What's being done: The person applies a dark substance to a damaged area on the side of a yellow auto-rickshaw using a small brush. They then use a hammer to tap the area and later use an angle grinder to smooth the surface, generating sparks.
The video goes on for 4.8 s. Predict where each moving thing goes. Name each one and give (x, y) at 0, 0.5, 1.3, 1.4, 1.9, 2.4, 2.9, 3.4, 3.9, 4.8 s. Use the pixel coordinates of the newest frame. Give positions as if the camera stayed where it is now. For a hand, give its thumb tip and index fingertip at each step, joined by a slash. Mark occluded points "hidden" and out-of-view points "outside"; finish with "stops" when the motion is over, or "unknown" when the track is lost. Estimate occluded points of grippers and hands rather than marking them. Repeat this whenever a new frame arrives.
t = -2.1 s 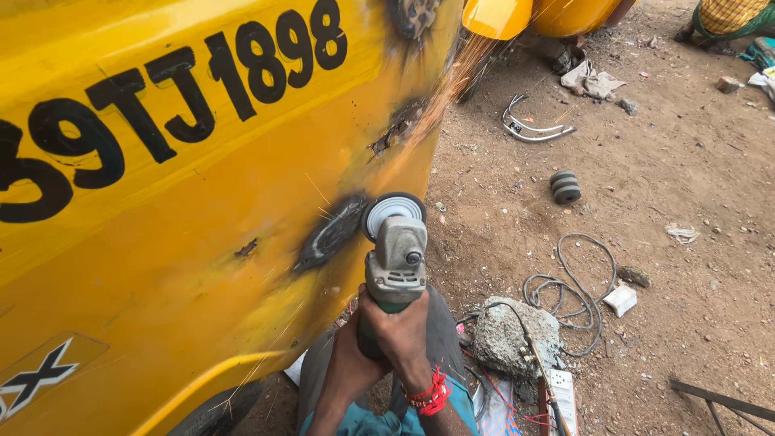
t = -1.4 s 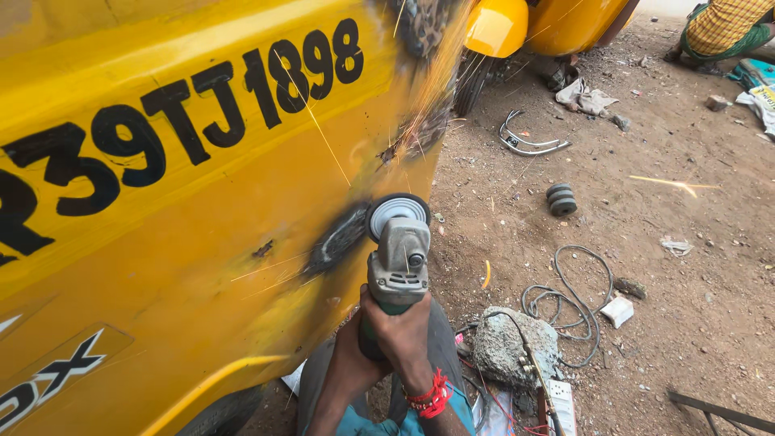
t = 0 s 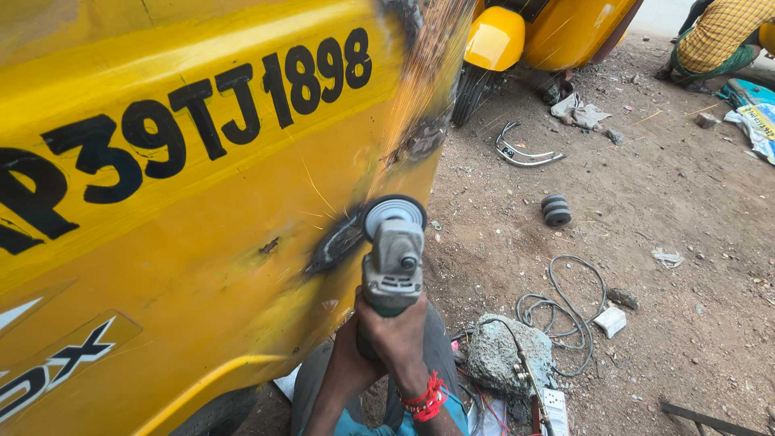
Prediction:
green and grey angle grinder: (392, 270) (396, 272) (393, 274) (389, 278) (390, 275) (393, 273) (386, 285) (383, 288) (386, 282) (377, 292)
left hand: (403, 358)/(384, 307) (404, 359)/(385, 310) (404, 360)/(387, 315) (405, 358)/(389, 314) (404, 358)/(389, 317) (402, 363)/(385, 318) (401, 359)/(387, 319) (400, 354)/(388, 319) (398, 350)/(394, 322) (401, 354)/(386, 318)
right hand: (359, 292)/(375, 280) (361, 295)/(371, 289) (361, 297)/(370, 289) (359, 298)/(369, 291) (358, 298)/(368, 292) (358, 297)/(369, 290) (356, 305)/(367, 295) (356, 306)/(369, 292) (358, 305)/(371, 292) (351, 310)/(363, 292)

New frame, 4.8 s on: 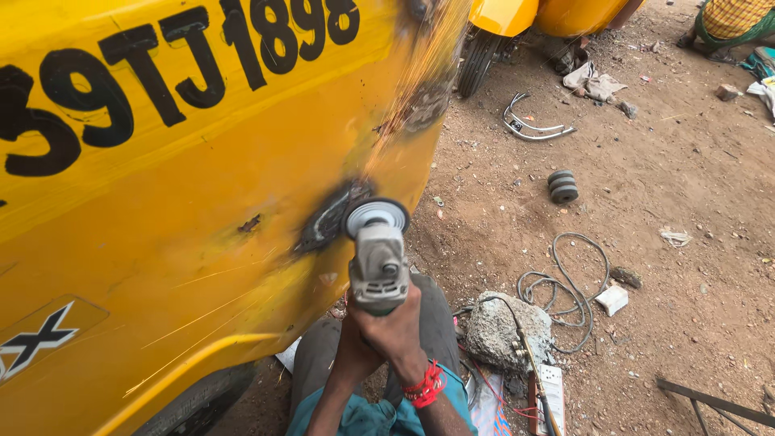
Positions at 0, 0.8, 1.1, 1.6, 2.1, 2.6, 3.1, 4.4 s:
green and grey angle grinder: (379, 274) (376, 273) (376, 272) (391, 260) (389, 265) (394, 261) (396, 258) (393, 253)
left hand: (403, 336)/(388, 300) (396, 338)/(385, 308) (399, 340)/(384, 308) (406, 343)/(385, 302) (405, 339)/(391, 303) (406, 336)/(394, 302) (409, 336)/(392, 295) (400, 333)/(379, 284)
right hand: (352, 293)/(364, 274) (347, 299)/(357, 281) (349, 296)/(360, 276) (360, 290)/(369, 278) (362, 289)/(371, 275) (365, 287)/(375, 273) (365, 281)/(373, 272) (355, 279)/(363, 271)

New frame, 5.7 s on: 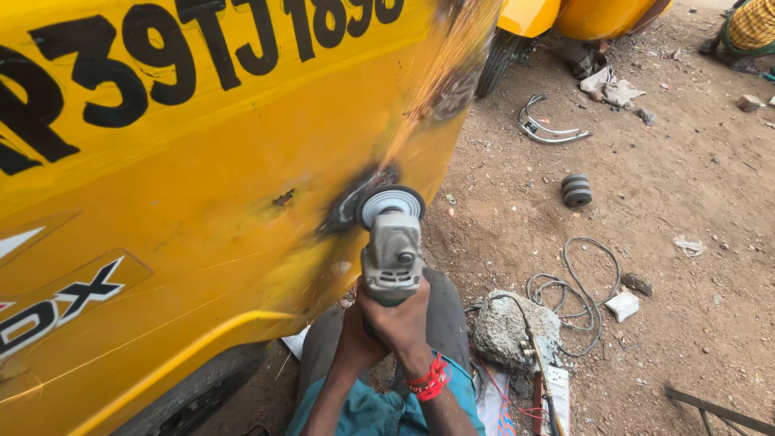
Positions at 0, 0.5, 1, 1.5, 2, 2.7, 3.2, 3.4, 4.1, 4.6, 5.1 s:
green and grey angle grinder: (392, 264) (394, 264) (397, 279) (399, 282) (404, 283) (407, 280) (402, 281) (408, 274) (416, 265) stops
left hand: (405, 330)/(392, 293) (413, 336)/(402, 303) (427, 374)/(374, 309) (436, 383)/(379, 319) (441, 388)/(382, 316) (444, 393)/(391, 325) (441, 389)/(387, 323) (446, 383)/(390, 322) (452, 376)/(403, 325) (457, 377)/(409, 331) (448, 370)/(405, 316)
right hand: (362, 283)/(373, 271) (365, 289)/(377, 275) (375, 316)/(378, 297) (376, 319)/(382, 297) (380, 324)/(386, 296) (384, 323)/(388, 292) (380, 322)/(388, 286) (383, 317)/(391, 288) (393, 305)/(399, 271) (397, 305)/(402, 278) (395, 303)/(406, 269)

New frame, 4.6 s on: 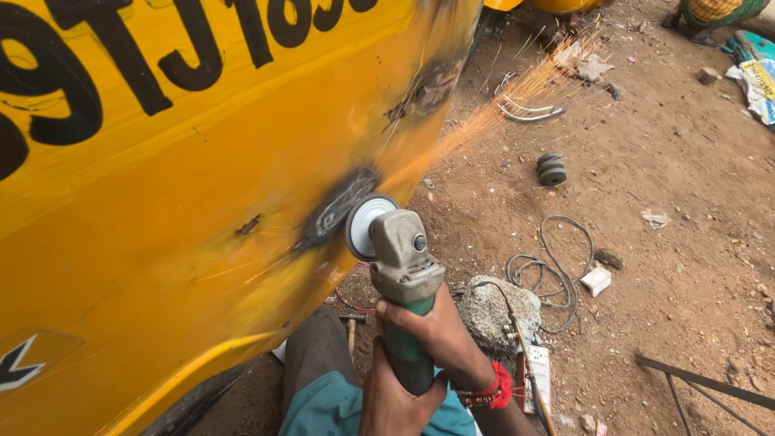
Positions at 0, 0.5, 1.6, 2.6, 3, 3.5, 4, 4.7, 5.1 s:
green and grey angle grinder: (402, 264) (403, 263) (383, 276) (393, 256) (391, 250) (378, 240) (388, 225) (385, 224) (382, 233)
left hand: (443, 379)/(392, 331) (433, 372)/(388, 316) (414, 356)/(390, 308) (396, 342)/(375, 295) (393, 332)/(366, 281) (386, 309)/(358, 271) (394, 297)/(362, 260) (403, 294)/(368, 252) (400, 298)/(366, 256)
right hand: (379, 312)/(383, 280) (377, 309)/(387, 270) (353, 308)/(361, 296) (353, 286)/(367, 268) (356, 278)/(367, 260) (351, 270)/(358, 258) (360, 255)/(367, 245) (358, 249)/(370, 236) (353, 257)/(367, 239)

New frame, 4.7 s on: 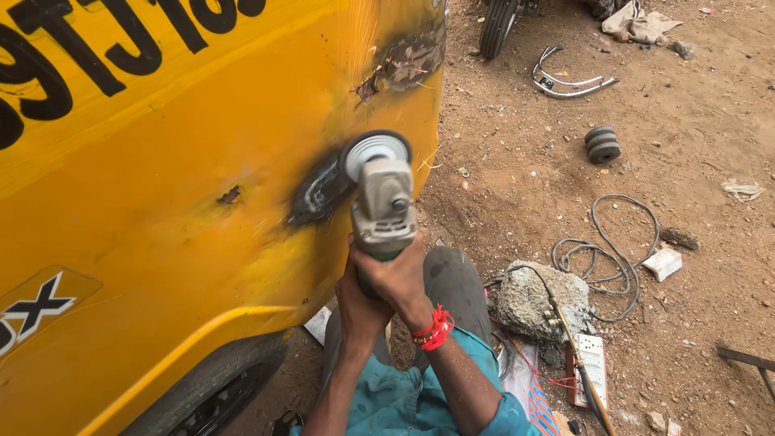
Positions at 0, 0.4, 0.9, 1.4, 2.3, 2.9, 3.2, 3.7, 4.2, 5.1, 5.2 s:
green and grey angle grinder: (383, 213) (379, 222) (381, 227) (393, 212) (372, 235) (387, 221) (384, 233) (372, 244) (382, 240) (373, 249) (372, 250)
left hand: (407, 280)/(371, 242) (404, 284)/(368, 246) (395, 292)/(361, 254) (391, 289)/(366, 266) (387, 296)/(354, 261) (387, 293)/(358, 258) (385, 297)/(359, 263) (397, 300)/(366, 263) (410, 307)/(386, 275) (415, 322)/(381, 285) (415, 322)/(382, 287)
right hand: (354, 238)/(367, 226) (350, 246)/(364, 228) (349, 258)/(357, 245) (355, 244)/(365, 229) (342, 264)/(353, 247) (348, 253)/(360, 237) (348, 262)/(356, 248) (341, 266)/(352, 256) (348, 272)/(363, 255) (348, 285)/(361, 266) (347, 286)/(361, 267)

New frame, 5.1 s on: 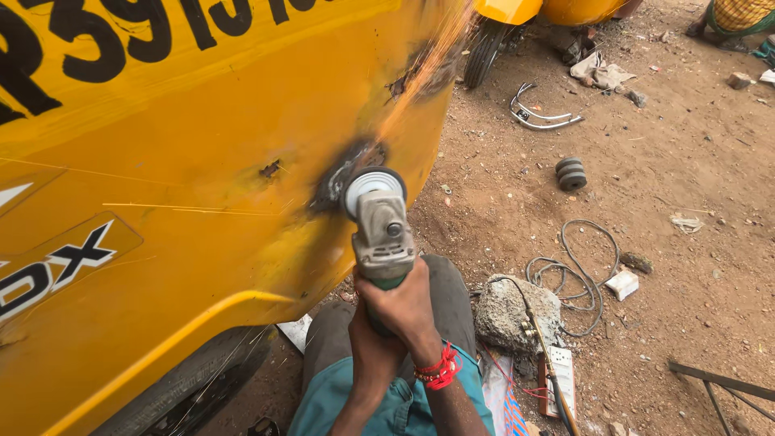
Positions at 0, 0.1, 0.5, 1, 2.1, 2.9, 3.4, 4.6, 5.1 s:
green and grey angle grinder: (383, 242) (382, 243) (384, 241) (383, 238) (384, 246) (395, 244) (398, 247) (402, 250) (410, 246)
left hand: (418, 315)/(385, 280) (418, 315)/(386, 281) (416, 320)/(384, 283) (408, 315)/(377, 277) (429, 335)/(386, 295) (439, 342)/(388, 307) (440, 348)/(394, 312) (438, 345)/(390, 312) (442, 344)/(396, 309)
right hand: (360, 273)/(372, 256) (359, 274)/(372, 257) (356, 274)/(368, 259) (352, 266)/(364, 255) (361, 284)/(364, 270) (373, 284)/(378, 268) (381, 287)/(382, 264) (381, 286)/(385, 271) (388, 281)/(393, 262)

